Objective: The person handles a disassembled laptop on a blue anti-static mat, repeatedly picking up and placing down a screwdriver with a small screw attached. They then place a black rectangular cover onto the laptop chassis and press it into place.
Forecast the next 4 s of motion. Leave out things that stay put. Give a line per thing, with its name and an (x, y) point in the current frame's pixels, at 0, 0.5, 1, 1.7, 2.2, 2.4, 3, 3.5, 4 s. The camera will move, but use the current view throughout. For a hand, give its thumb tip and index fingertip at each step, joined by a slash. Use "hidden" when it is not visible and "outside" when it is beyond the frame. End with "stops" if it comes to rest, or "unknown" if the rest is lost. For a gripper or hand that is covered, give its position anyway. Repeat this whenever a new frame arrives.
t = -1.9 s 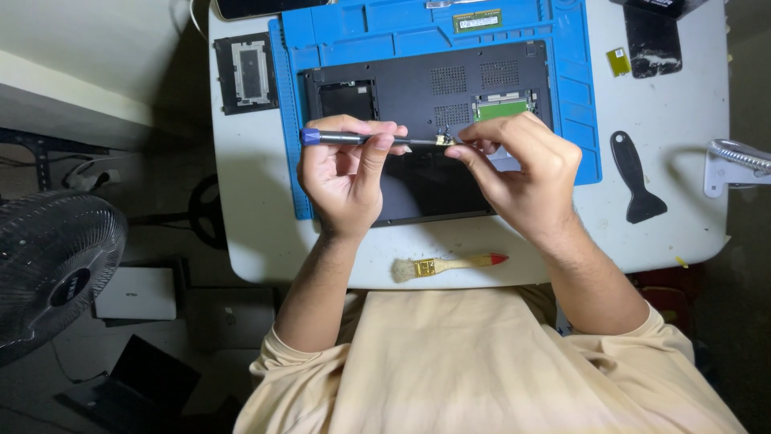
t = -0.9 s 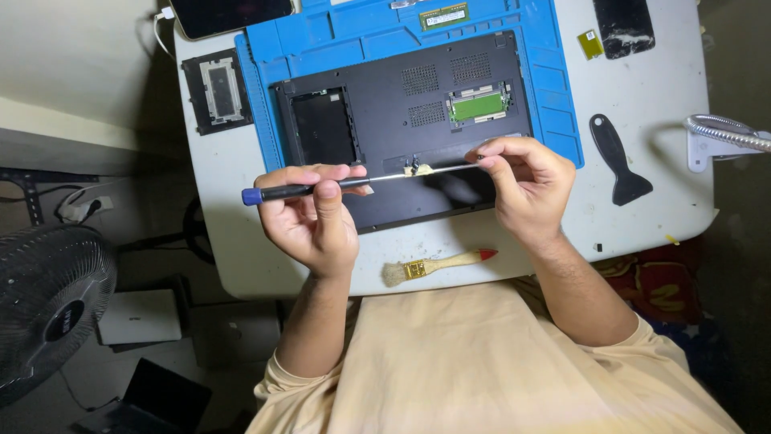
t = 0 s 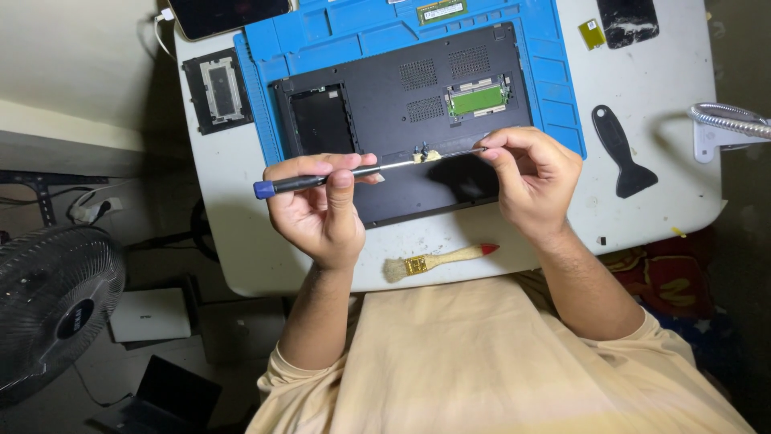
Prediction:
blue-capped precision screwdriver: (366, 170) (458, 88) (573, 59) (580, 74) (606, 85) (622, 84) (618, 79) (603, 80) (605, 81)
left hand: (340, 170)/(329, 172) (479, 80)/(471, 75) (603, 66)/(602, 43) (612, 83)/(597, 76) (606, 95)/(625, 72) (598, 96)/(617, 77) (592, 92)/(591, 85) (590, 92)/(599, 84) (601, 112)/(611, 79)
right hand: (483, 142)/(487, 146) (544, 102)/(566, 64) (550, 105)/(589, 89) (547, 113)/(588, 96) (634, 85)/(706, 39) (621, 71)/(709, 42) (575, 69)/(697, 42) (619, 69)/(707, 2) (580, 70)/(694, 28)

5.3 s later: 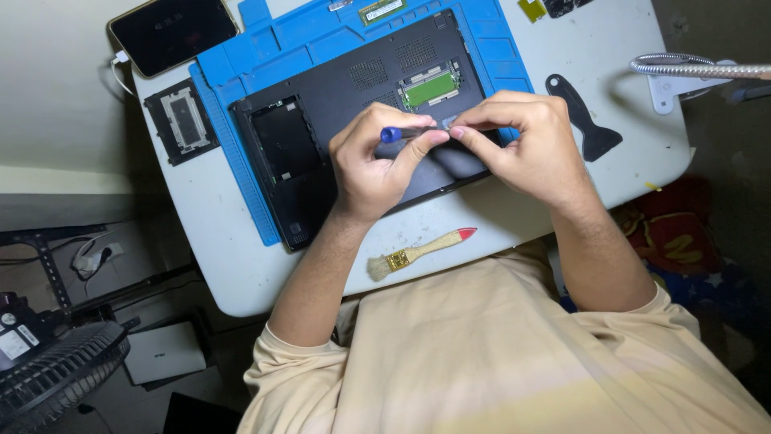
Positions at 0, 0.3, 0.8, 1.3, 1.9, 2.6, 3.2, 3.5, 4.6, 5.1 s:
blue-capped precision screwdriver: (419, 133) (373, 150) (364, 170) (374, 164) (504, 104) (532, 115) (560, 129) (559, 135) (555, 137) (554, 138)
left hand: (440, 129)/(425, 124) (362, 150)/(345, 150) (346, 174)/(333, 174) (368, 168)/(350, 173) (532, 110)/(517, 98) (561, 119)/(535, 119) (558, 142)/(576, 120) (553, 153)/(569, 128) (549, 144)/(566, 133) (556, 147)/(572, 107)
right hand: (457, 128)/(452, 126) (479, 108)/(476, 107) (470, 132)/(466, 133) (472, 133)/(470, 130) (500, 148)/(521, 123) (519, 150)/(545, 128) (576, 134)/(579, 112) (566, 128)/(595, 116) (570, 136)/(574, 103) (555, 127)/(643, 102)

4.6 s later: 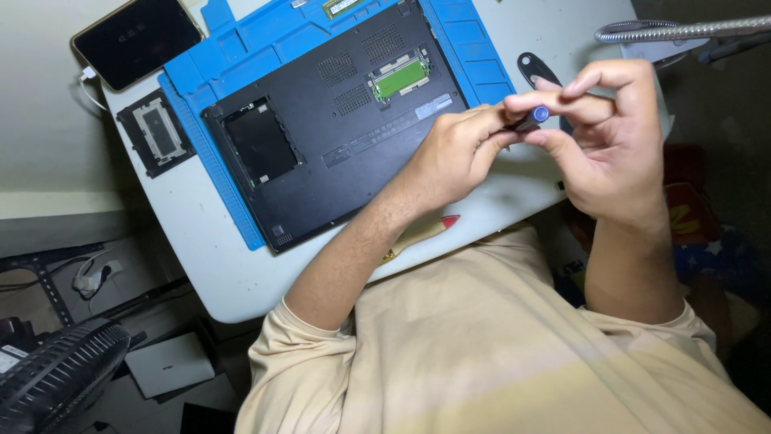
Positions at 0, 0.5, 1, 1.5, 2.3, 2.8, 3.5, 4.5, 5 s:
blue-capped precision screwdriver: (518, 125) (516, 127) (508, 130) (407, 157) (364, 213) (332, 208) (331, 209) (348, 156) (393, 125)
left hand: (515, 133)/(531, 120) (522, 135)/(532, 94) (515, 132)/(516, 124) (413, 151)/(403, 149) (377, 214)/(367, 219) (302, 224)/(295, 230) (301, 222)/(294, 228) (355, 150)/(341, 149) (412, 128)/(393, 121)
right hand: (530, 124)/(531, 90) (515, 116)/(596, 85) (509, 120)/(549, 114) (478, 148)/(494, 124) (419, 161)/(411, 162) (435, 141)/(432, 134) (428, 148)/(426, 142) (393, 163)/(390, 146) (407, 164)/(418, 132)

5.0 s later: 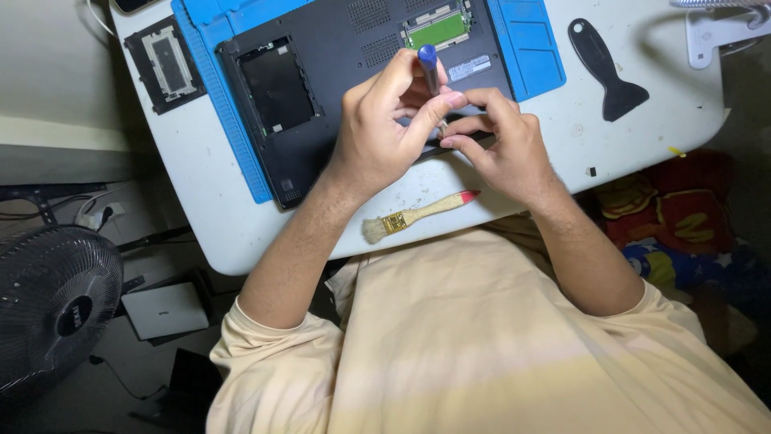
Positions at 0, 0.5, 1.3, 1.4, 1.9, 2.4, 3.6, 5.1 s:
blue-capped precision screwdriver: (435, 94) (443, 103) (474, 138) (478, 140) (463, 148) (457, 149) (333, 171) (292, 195)
left hand: (461, 98)/(440, 87) (467, 109)/(450, 104) (468, 146)/(480, 134) (454, 151)/(487, 121) (469, 154)/(462, 139) (456, 152)/(460, 144) (323, 161)/(319, 170) (253, 213)/(254, 212)
right hand: (440, 140)/(458, 105) (446, 144)/(455, 109) (475, 155)/(500, 73) (476, 136)/(513, 59) (461, 165)/(529, 80) (458, 191)/(506, 78) (392, 153)/(384, 153) (401, 128)/(387, 113)

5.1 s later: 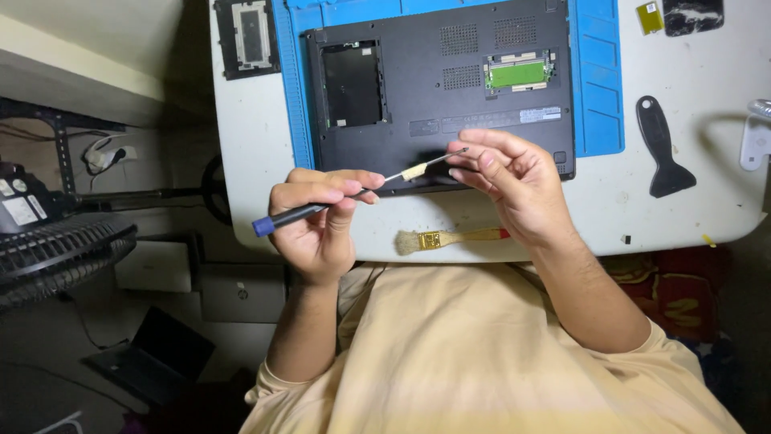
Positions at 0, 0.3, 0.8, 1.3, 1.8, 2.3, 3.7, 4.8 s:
blue-capped precision screwdriver: (366, 189) (335, 175) (358, 153) (374, 173) (377, 179) (381, 173) (380, 177) (325, 192)
left hand: (345, 199)/(339, 197) (357, 173)/(338, 156) (377, 154)/(363, 143) (393, 176)/(390, 158) (381, 168)/(370, 174) (391, 179)/(381, 172) (372, 174)/(370, 185) (316, 181)/(305, 190)
right hand: (478, 152)/(465, 134) (393, 187)/(389, 148) (384, 179)/(397, 152) (410, 156)/(402, 138) (359, 191)/(397, 134) (373, 209)/(376, 129) (366, 189)/(405, 145) (385, 186)/(381, 191)

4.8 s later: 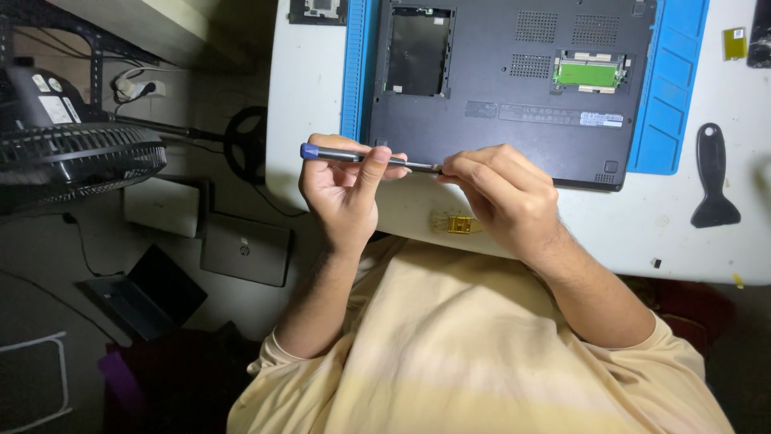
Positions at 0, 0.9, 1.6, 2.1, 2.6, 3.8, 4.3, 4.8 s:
blue-capped precision screwdriver: (385, 162) (390, 182) (383, 181) (293, 156) (311, 126) (356, 149) (348, 142) (350, 140)
left hand: (381, 148)/(366, 155) (365, 189)/(345, 187) (374, 191)/(347, 189) (304, 147)/(283, 157) (321, 119)/(293, 131) (355, 155)/(355, 130) (348, 150)/(349, 140) (350, 151)/(359, 127)
right hand: (447, 168)/(443, 172) (509, 138)/(498, 137) (490, 138)/(475, 136) (344, 163)/(341, 161) (347, 157)/(348, 152) (350, 164)/(329, 110) (346, 147)/(325, 106) (335, 156)/(353, 93)

